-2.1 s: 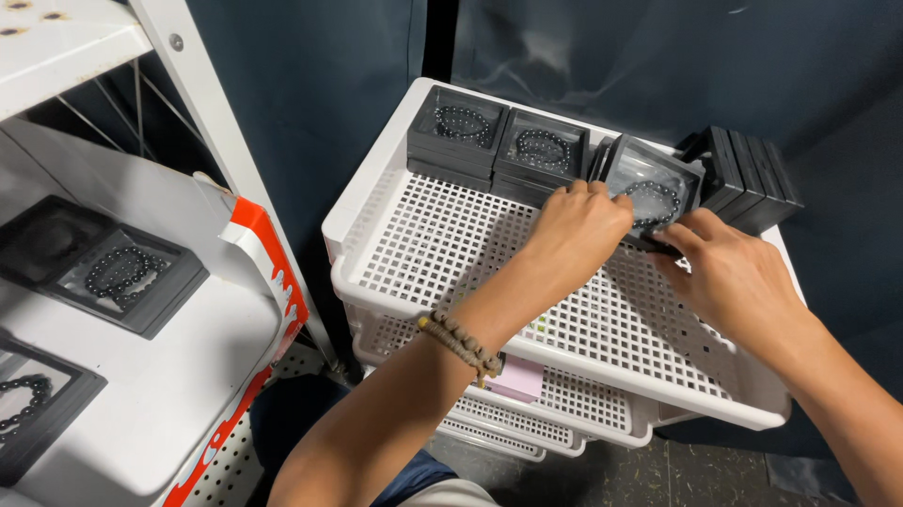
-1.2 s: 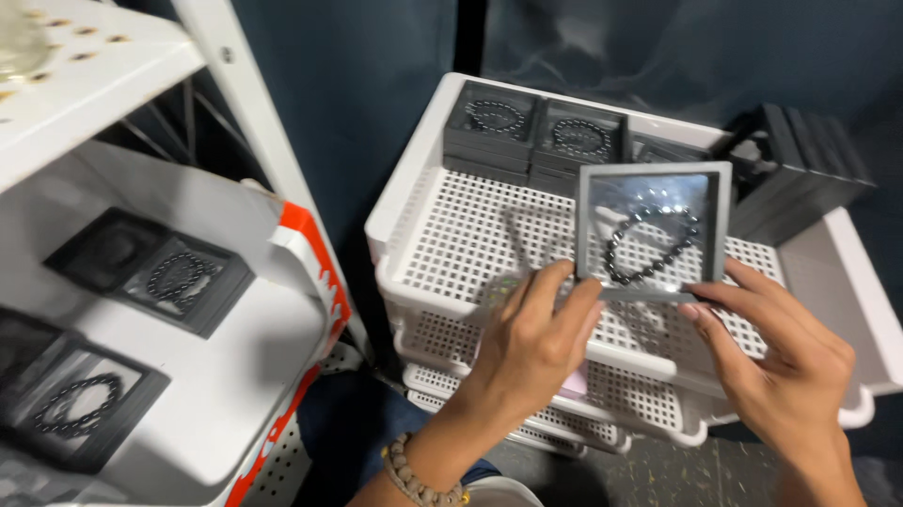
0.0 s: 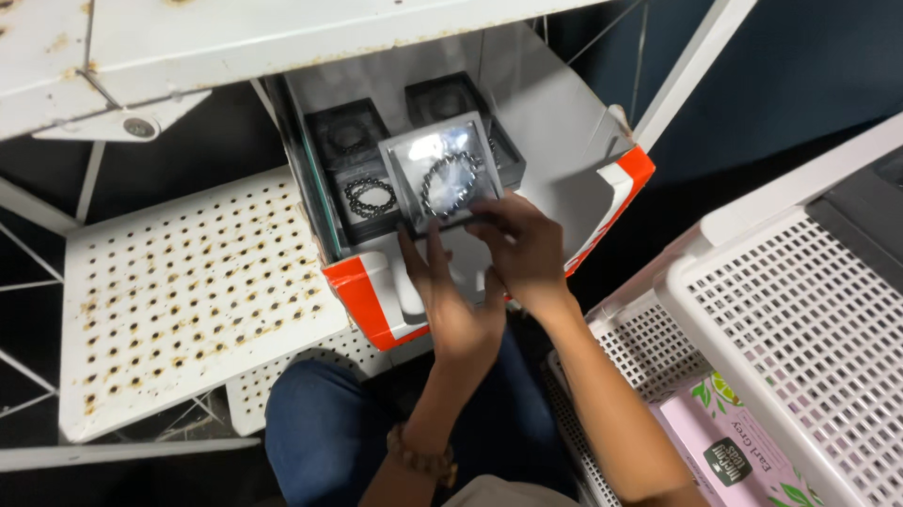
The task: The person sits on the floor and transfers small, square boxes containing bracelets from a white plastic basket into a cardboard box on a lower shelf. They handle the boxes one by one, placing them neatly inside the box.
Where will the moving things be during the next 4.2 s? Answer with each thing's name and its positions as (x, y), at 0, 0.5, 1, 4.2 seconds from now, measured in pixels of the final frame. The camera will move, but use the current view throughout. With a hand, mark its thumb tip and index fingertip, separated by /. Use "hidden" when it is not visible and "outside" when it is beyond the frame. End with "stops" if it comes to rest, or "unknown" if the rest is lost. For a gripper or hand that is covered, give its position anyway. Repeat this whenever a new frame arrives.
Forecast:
square black bracelet display box: (443, 175) (377, 190) (370, 188) (371, 173)
left hand: (489, 280)/(429, 228) (436, 230)/(362, 230) (435, 220)/(373, 219) outside
right hand: (475, 225)/(474, 211) (404, 222)/(399, 214) (401, 215)/(398, 199) outside

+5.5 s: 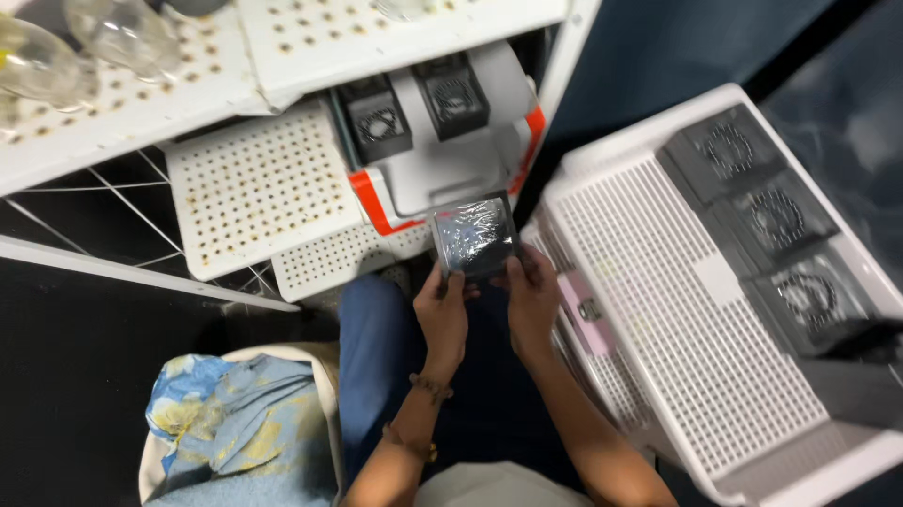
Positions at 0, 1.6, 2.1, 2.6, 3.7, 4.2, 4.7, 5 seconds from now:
empty square black display box: (476, 237) (389, 173) stops
square black bracelet display box: (810, 300) (810, 300) (810, 300) (810, 300) (742, 325) (679, 346) (692, 322) (652, 299)
left hand: (462, 281)/(448, 257) (420, 245)/(422, 229) (423, 479)/(416, 474) (399, 452)/(378, 465) (736, 335)/(732, 295) (659, 326)/(645, 324) (656, 317)/(657, 300) (604, 301)/(609, 285)
right hand: (514, 266)/(525, 250) (439, 209)/(442, 201) (575, 370)/(569, 367) (794, 429)/(783, 416) (695, 374)/(699, 359) (687, 395)/(714, 375) (686, 377)/(727, 357) (666, 351)/(704, 336)

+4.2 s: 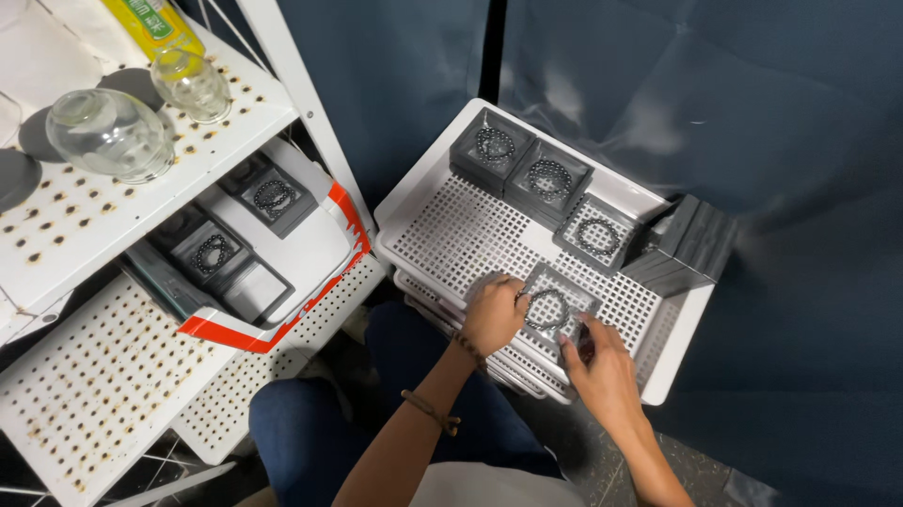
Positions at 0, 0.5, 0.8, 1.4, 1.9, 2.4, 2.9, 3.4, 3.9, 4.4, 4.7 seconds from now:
square black bracelet display box: (552, 310) (550, 286) (508, 288) (293, 265) (298, 243) (307, 234) stops
left hand: (529, 303)/(520, 306) (521, 298)/(517, 284) (466, 313)/(464, 297) (290, 300)/(290, 300) (278, 256)/(286, 266) (282, 248)/(286, 255) (340, 373)/(333, 339) (370, 419)/(365, 422) (403, 337)/(405, 328) (516, 193)/(498, 173) (525, 194)/(505, 185)
right hand: (568, 349)/(581, 320) (558, 336)/(578, 303) (530, 326)/(548, 299) (288, 289)/(291, 248) (285, 256)/(293, 228) (297, 259)/(307, 240) (337, 376)/(329, 355) (359, 410)/(349, 393) (400, 344)/(396, 312) (538, 209)/(566, 206) (540, 224)/(574, 224)

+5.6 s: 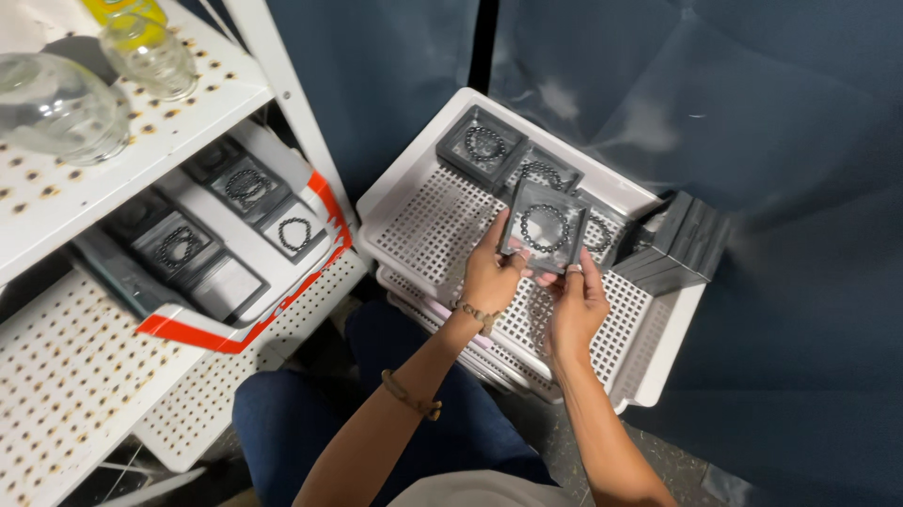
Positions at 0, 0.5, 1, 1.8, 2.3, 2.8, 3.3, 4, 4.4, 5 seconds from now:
square black bracelet display box: (545, 227) (397, 265) (284, 279) (221, 281) (209, 287) (215, 280) stops
left hand: (518, 260)/(503, 221) (373, 317)/(338, 288) (294, 324)/(247, 341) (243, 277)/(252, 287) (225, 258)/(237, 271) (243, 275)/(244, 267) (327, 367)/(333, 358) (385, 366)/(387, 354) (422, 233)/(423, 218) (454, 146)/(435, 131)
right hand: (573, 279)/(583, 259) (430, 295)/(433, 276) (317, 282)/(318, 281) (236, 275)/(240, 267) (225, 282)/(223, 270) (245, 289)/(245, 272) (328, 372)/(335, 370) (386, 394)/(378, 373) (472, 227)/(476, 210) (482, 189)/(501, 181)

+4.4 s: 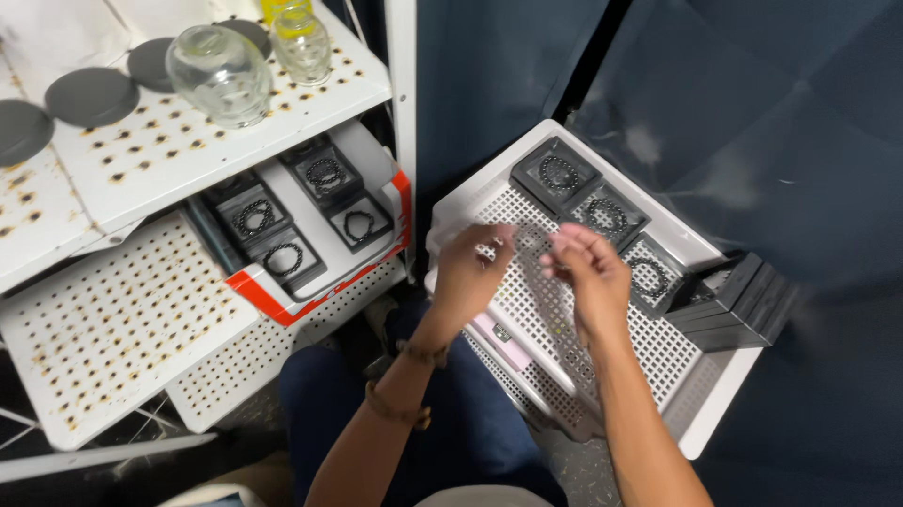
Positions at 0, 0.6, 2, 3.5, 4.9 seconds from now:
square black bracelet display box: (557, 172) (557, 173) (354, 260) (352, 220) (352, 221)
left hand: (511, 253)/(514, 239) (542, 178)/(523, 162) (340, 302)/(316, 285) (325, 229)/(322, 227) (369, 411)/(377, 406)
right hand: (560, 256)/(565, 240) (559, 223)/(576, 219) (382, 286)/(396, 273) (330, 226)/(356, 223) (364, 391)/(348, 391)

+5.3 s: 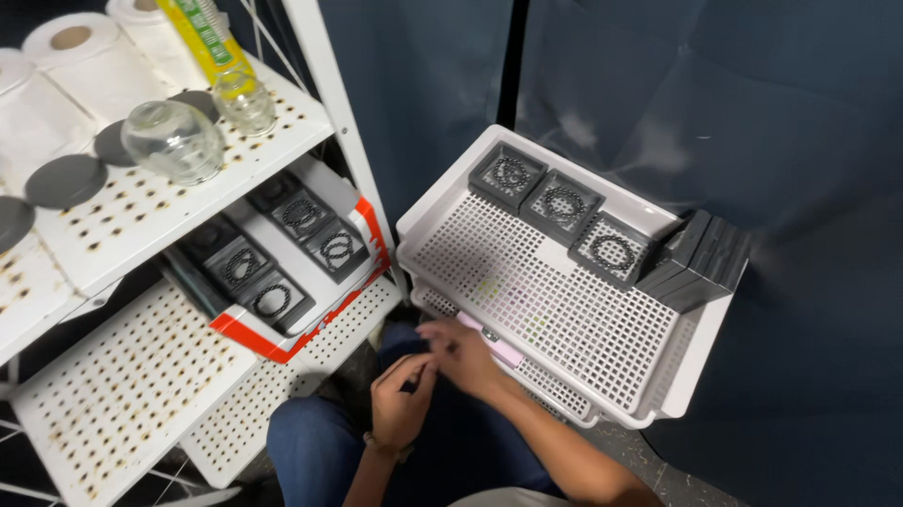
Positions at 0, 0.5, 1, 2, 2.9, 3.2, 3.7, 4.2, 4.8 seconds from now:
square black bracelet display box: (562, 203) (562, 203) (562, 208) (547, 235) (358, 309) (319, 320) (294, 267) (295, 251) (294, 247)
left hand: (430, 369)/(436, 364) (514, 255)/(515, 256) (551, 234)/(543, 228) (513, 249)/(512, 238) (336, 350)/(335, 347) (308, 358)/(304, 360) (280, 300)/(271, 293) (285, 269)/(281, 266) (291, 263)/(285, 262)
right hand: (437, 345)/(425, 343) (594, 262)/(609, 250) (584, 232)/(599, 233) (565, 255)/(580, 243) (392, 353)/(398, 313) (356, 352)/(366, 333) (308, 288)/(318, 294) (310, 264)/(327, 271) (318, 262)/(331, 266)

